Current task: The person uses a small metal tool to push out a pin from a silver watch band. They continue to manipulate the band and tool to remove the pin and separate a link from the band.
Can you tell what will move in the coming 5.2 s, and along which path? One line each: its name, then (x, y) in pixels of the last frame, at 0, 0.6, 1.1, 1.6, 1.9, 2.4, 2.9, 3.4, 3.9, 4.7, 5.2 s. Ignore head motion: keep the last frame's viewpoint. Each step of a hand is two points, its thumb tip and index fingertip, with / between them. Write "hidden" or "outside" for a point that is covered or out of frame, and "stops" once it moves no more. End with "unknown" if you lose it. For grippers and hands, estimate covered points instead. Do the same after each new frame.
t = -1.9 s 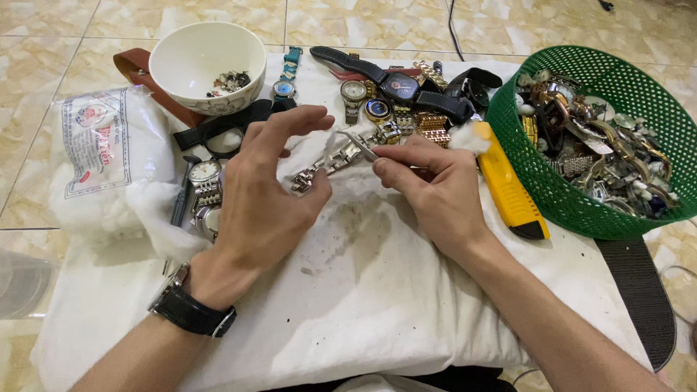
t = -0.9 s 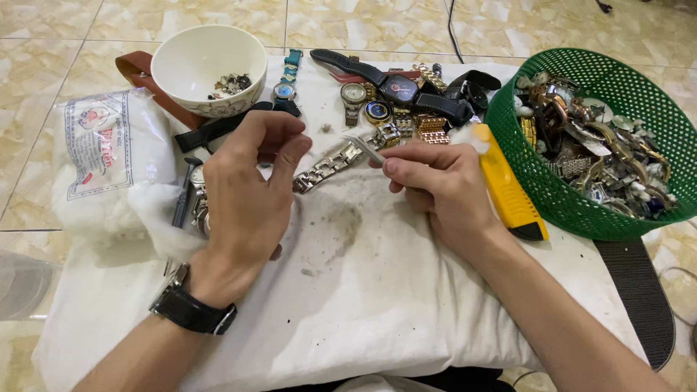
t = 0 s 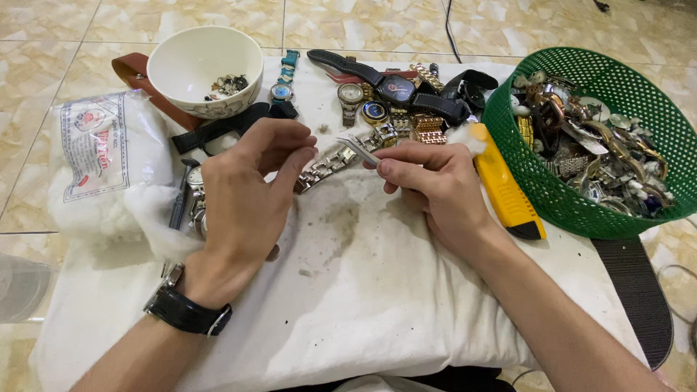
curved metal tweezers: (363, 152) (362, 153) (361, 154) (360, 151) (352, 160) (350, 162) (355, 168) (353, 178) (355, 175) (356, 167) (361, 158)
left hand: (312, 149)/(308, 137) (313, 161)/(312, 141) (306, 146)/(315, 139) (314, 149)/(308, 123) (323, 151)/(296, 104) (321, 150)/(283, 86) (305, 197)/(294, 143) (305, 197)/(298, 153) (309, 193)/(304, 175) (315, 173)/(296, 169) (317, 176)/(305, 163)
right hand: (380, 169)/(372, 159) (378, 169)/(371, 160) (376, 168)/(370, 161) (374, 167)/(368, 153) (363, 173)/(356, 153) (360, 173)/(353, 157) (365, 173)/(358, 164) (360, 181)/(352, 171) (361, 179)/(353, 169) (366, 175)/(359, 159) (372, 167)/(366, 155)

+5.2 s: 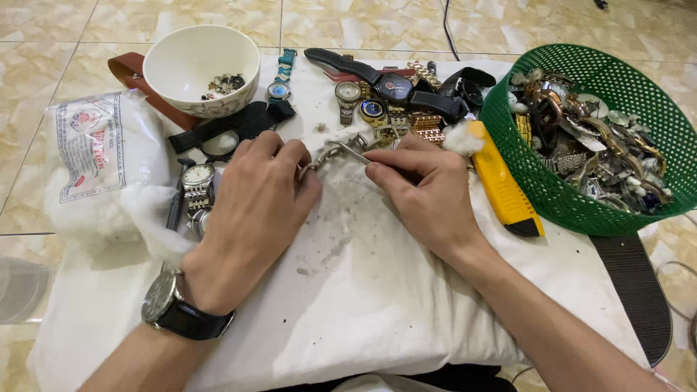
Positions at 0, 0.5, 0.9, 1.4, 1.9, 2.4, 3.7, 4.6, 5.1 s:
silver metal link watch band: (340, 149) (342, 167) (347, 165) (353, 163) (355, 167) (352, 166) (345, 157) stops
left hand: (314, 174)/(302, 162) (320, 147)/(293, 151) (338, 163)/(313, 166) (344, 172)/(320, 170) (343, 167)/(318, 138) (336, 165)/(318, 144) (340, 165)/(301, 146) (337, 167)/(301, 149) (334, 161)/(294, 144)
right hand: (369, 165)/(363, 154) (375, 161)/(371, 147) (377, 163)/(374, 146) (377, 164)/(375, 150) (379, 164)/(375, 152) (376, 168)/(372, 156) (367, 173)/(360, 165) (365, 173)/(355, 168) (365, 172)/(356, 160)

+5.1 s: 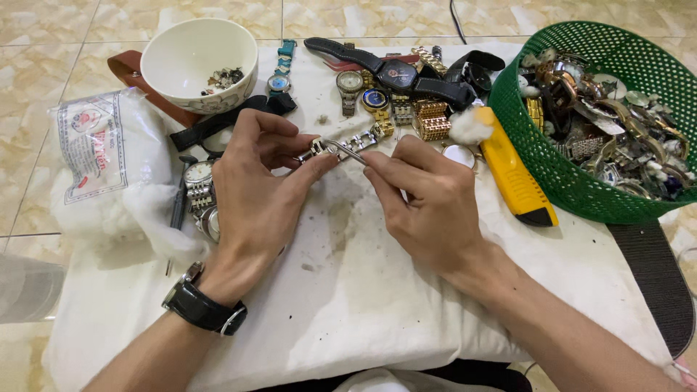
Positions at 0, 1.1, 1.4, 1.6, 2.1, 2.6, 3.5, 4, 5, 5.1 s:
curved metal tweezers: (353, 155) (358, 152) (365, 143) (366, 157) (379, 145) (371, 152) (367, 143) (368, 138) stops
left hand: (336, 153)/(294, 137) (338, 149)/(302, 127) (332, 139)/(315, 126) (339, 146)/(317, 126) (335, 144)/(317, 125) (338, 155)/(323, 130) (342, 150)/(323, 120) (344, 145)/(319, 106) (338, 138)/(324, 99) (337, 137)/(324, 97)
right hand: (368, 164)/(358, 152) (375, 161)/(367, 150) (387, 155)/(380, 142) (380, 168)/(368, 150) (383, 150)/(393, 157) (378, 159)/(391, 164) (377, 153)/(386, 159) (375, 149)/(383, 154) (378, 150)/(385, 158) (379, 147)/(383, 150)

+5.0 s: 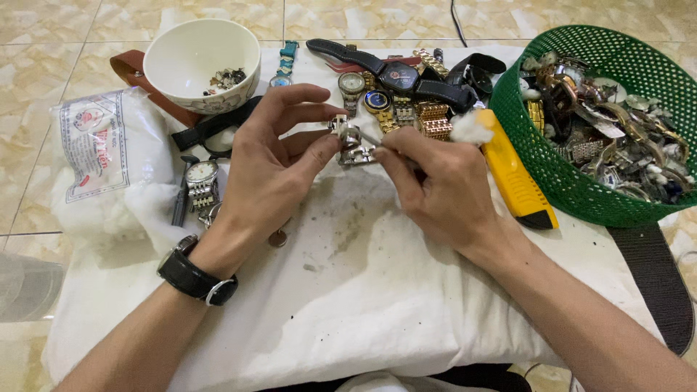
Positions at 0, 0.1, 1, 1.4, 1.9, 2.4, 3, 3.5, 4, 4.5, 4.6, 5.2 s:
silver metal link watch band: (351, 150) (351, 150) (350, 146) (348, 143) (348, 143) (349, 143) (345, 141) (347, 140) (344, 136) (345, 140) (343, 142) (338, 140)
curved metal tweezers: (372, 139) (373, 136) (371, 140) (370, 142) (369, 142) (372, 142) (366, 139) (364, 141) (364, 138) (364, 141) (361, 139) (355, 137)
left hand: (340, 138)/(327, 99) (340, 137)/(328, 97) (348, 148)/(334, 106) (344, 142)/(330, 101) (344, 146)/(330, 102) (345, 148)/(331, 106) (345, 144)/(327, 104) (349, 153)/(333, 104) (348, 145)/(323, 101) (349, 146)/(322, 103) (347, 146)/(322, 105) (339, 143)/(316, 103)
right hand: (380, 151)/(387, 159) (382, 148)/(385, 151) (379, 151)/(384, 154) (378, 152)/(384, 155) (377, 149)/(386, 160) (383, 148)/(403, 168) (372, 145)/(380, 173) (380, 142)/(394, 156) (375, 142)/(387, 165) (377, 145)/(383, 158) (375, 145)/(383, 159) (368, 141)/(376, 155)

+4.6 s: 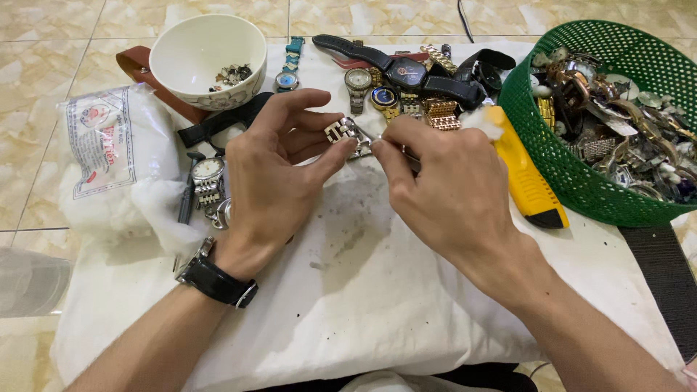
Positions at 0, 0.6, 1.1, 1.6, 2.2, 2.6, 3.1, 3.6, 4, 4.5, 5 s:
curved metal tweezers: (368, 136) (361, 133) (361, 132) (354, 130) (363, 127) (367, 138) (379, 142) (371, 145) (376, 149) (370, 151) (370, 146)
left hand: (353, 143)/(329, 100) (346, 139)/(322, 99) (349, 138)/(323, 100) (340, 133)/(314, 100) (347, 136)/(319, 93) (346, 143)/(333, 102) (354, 144)/(354, 106) (357, 148)/(351, 117) (350, 149)/(351, 129) (355, 155)/(356, 132) (354, 155)/(353, 137)
right hand: (382, 141)/(390, 156) (374, 137)/(382, 152) (372, 133)/(386, 161) (366, 133)/(374, 154) (374, 133)/(387, 156) (382, 141)/(399, 168) (390, 144)/(398, 167) (382, 150)/(391, 175) (387, 154)/(399, 178) (383, 158)/(396, 176) (384, 155)/(392, 173)

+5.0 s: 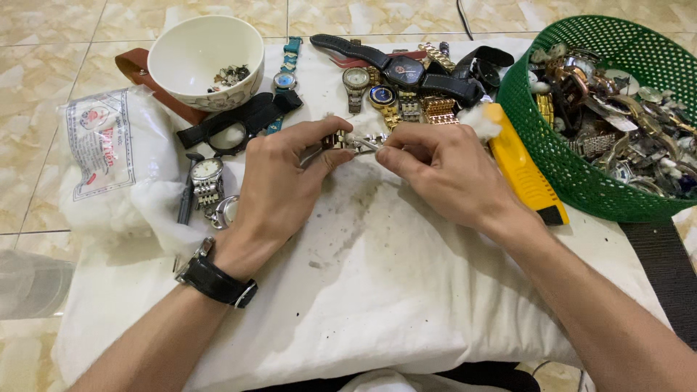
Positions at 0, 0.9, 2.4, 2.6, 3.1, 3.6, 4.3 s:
right hand: (381, 153)/(390, 170) (381, 154)/(388, 168) (380, 151)/(394, 159) (381, 150)/(396, 159) (394, 152)/(402, 164) (383, 147)/(400, 160) (388, 155)/(392, 154)

